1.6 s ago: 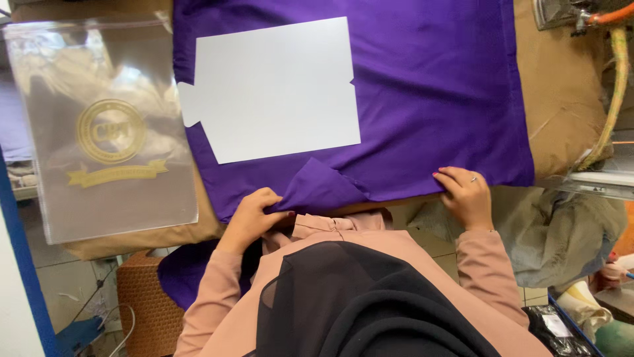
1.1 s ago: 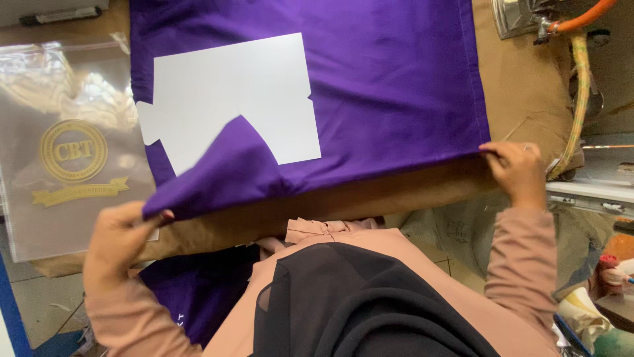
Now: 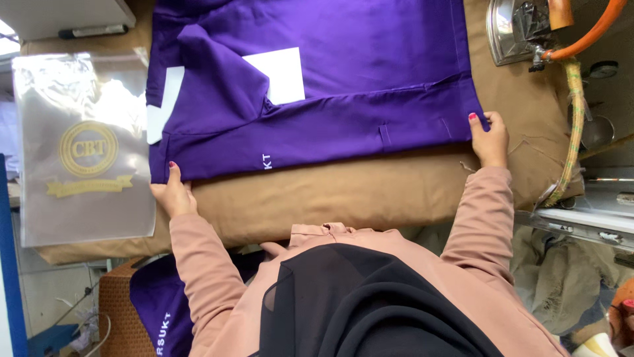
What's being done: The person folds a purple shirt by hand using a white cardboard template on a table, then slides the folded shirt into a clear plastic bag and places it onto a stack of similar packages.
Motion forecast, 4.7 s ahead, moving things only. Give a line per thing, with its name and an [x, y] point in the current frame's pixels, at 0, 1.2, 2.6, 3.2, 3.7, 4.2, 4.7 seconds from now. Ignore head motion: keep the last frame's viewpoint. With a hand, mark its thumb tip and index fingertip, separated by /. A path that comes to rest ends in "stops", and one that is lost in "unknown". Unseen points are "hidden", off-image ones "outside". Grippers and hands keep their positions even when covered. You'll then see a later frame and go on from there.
purple shirt: [317, 84] [309, 107] [292, 99] [298, 93] [299, 89] [308, 94] [304, 136]
left hand: [175, 165]/[158, 163] [172, 154]/[157, 142] [173, 122]/[181, 98] [184, 100]/[180, 81] [171, 74]/[175, 61] [168, 14]/[154, 23] [155, 161]/[158, 158]
right hand: [473, 117]/[481, 120] [361, 125]/[370, 110] [252, 127]/[237, 124] [244, 102]/[244, 89] [284, 73]/[279, 64] outside [458, 116]/[449, 102]

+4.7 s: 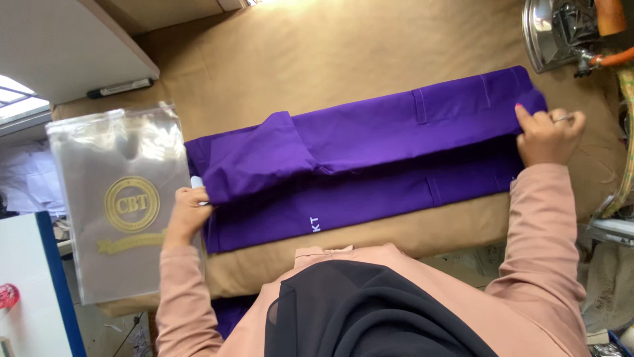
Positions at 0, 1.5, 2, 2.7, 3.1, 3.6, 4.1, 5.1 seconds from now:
purple shirt: [362, 164] [351, 162] [351, 162] [345, 163] [338, 155] [351, 149] [356, 162] [248, 189]
white cardboard template: [197, 183] [197, 183] [197, 183] [197, 183] [197, 183] [197, 183] [197, 183] [191, 195]
left hand: [215, 200]/[218, 197] [284, 190]/[272, 166] [296, 175]/[279, 155] [471, 135]/[479, 104] [505, 69]/[486, 84] [491, 91]/[511, 73] [513, 162]/[480, 134] [206, 208]/[209, 197]
right hand: [530, 130]/[519, 116] [322, 174]/[328, 146] [499, 137]/[537, 119] [511, 137]/[524, 134] [490, 145]/[498, 117] [480, 170]/[495, 151] [492, 178]/[503, 168] [253, 233]/[238, 207]

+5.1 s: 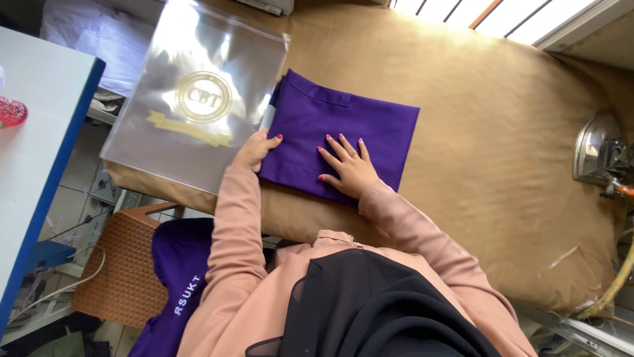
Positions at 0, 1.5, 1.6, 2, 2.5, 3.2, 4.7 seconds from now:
purple shirt: [339, 137] [532, 127] outside [578, 198] [550, 191] stops
white cardboard template: [268, 117] hidden hidden [499, 248] [503, 249] hidden hidden
clear plastic bag with gold logo: [200, 97] [200, 97] [200, 97] [200, 97] [200, 97] [209, 99] [384, 144]
left hand: [283, 134]/[286, 128] [446, 101]/[472, 80] [527, 120]/[557, 110] [476, 221]/[505, 221] [481, 202]/[469, 188] [293, 120]/[283, 107] [353, 178]/[358, 180]

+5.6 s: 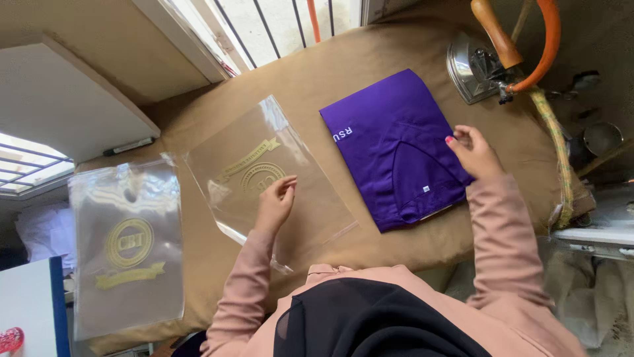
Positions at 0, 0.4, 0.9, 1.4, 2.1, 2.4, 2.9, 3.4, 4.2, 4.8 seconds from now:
purple shirt: [398, 149] [399, 147] [407, 153] [409, 158] [398, 198] [393, 202] [384, 218] [387, 220] [353, 183] [345, 176]
clear plastic bag with gold logo: [267, 186] [267, 186] [267, 186] [281, 178] [244, 177] [248, 177] [260, 174] [263, 171] [332, 155] [338, 160]
left hand: [294, 189]/[293, 177] [351, 120]/[342, 114] [379, 126]/[361, 94] [338, 213]/[336, 183] [279, 214]/[266, 208] [288, 234]/[278, 224] [287, 244]/[293, 236] [303, 224]/[296, 201] [348, 253]/[323, 226] [326, 225]/[321, 216]
right hand: [444, 141]/[451, 130] [413, 91]/[418, 87] [377, 105]/[387, 100] [389, 103]/[395, 111] [369, 155]/[373, 157] [368, 163]/[373, 165] [355, 192]/[361, 191] [327, 206]/[331, 202] [328, 135]/[333, 127] [296, 192]/[293, 169]

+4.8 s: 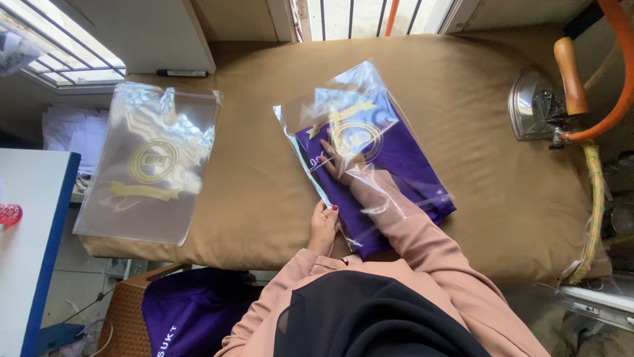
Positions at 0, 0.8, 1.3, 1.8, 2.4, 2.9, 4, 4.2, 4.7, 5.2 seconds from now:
purple shirt: [371, 169] [363, 146] [357, 130] [358, 127] [368, 95] [352, 119] stops
clear plastic bag with gold logo: [362, 157] [360, 144] [358, 138] [358, 135] [366, 94] [351, 119] [351, 128] stops
thin adhesive backing strip: hidden hidden hidden hidden hidden [376, 195] [429, 176] [467, 181] [567, 195] [564, 200]
left hand: [335, 209]/[332, 199] [370, 230]/[389, 206] [364, 206]/[358, 180] [359, 205]/[352, 180] [332, 190]/[339, 184] [332, 202]/[325, 188] [303, 202]/[296, 184] [297, 205]/[298, 186] [312, 209]/[321, 197] [315, 203]/[317, 197]
right hand: [319, 167]/[323, 144] [379, 213]/[373, 185] [406, 221]/[399, 214] [414, 149]/[414, 138] [357, 124]/[347, 106] [339, 205]/[334, 197] [498, 161]/[493, 163] outside [508, 218]/[555, 201] [419, 183]/[420, 181]

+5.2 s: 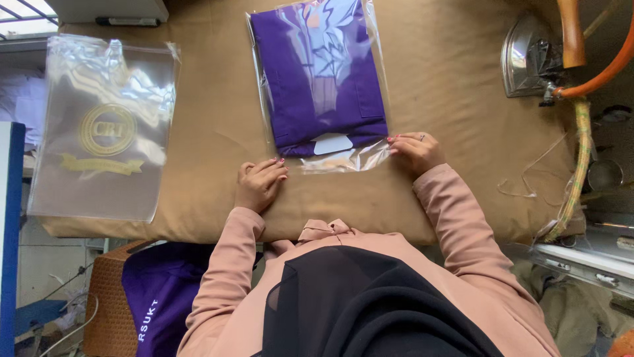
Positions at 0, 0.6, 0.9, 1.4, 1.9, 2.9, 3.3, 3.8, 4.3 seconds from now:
purple shirt: [318, 77] [313, 84] [314, 81] [330, 159] [320, 107] [314, 127] [418, 288] outside hidden
clear plastic bag with gold logo: [319, 84] [314, 84] [315, 80] [332, 158] [322, 108] [318, 125] [409, 271] outside hidden
left hand: [283, 174]/[285, 168] [280, 159]/[269, 147] [273, 162]/[277, 144] [229, 160]/[222, 151] [247, 21]/[244, 9] [270, 142]/[264, 135] [340, 256]/[341, 243] outside outside
right hand: [392, 149]/[393, 146] [376, 136]/[386, 128] [379, 144]/[371, 128] [443, 160]/[432, 147] [384, 1]/[382, 1] [371, 143]/[376, 144] [433, 354]/[442, 356] outside outside

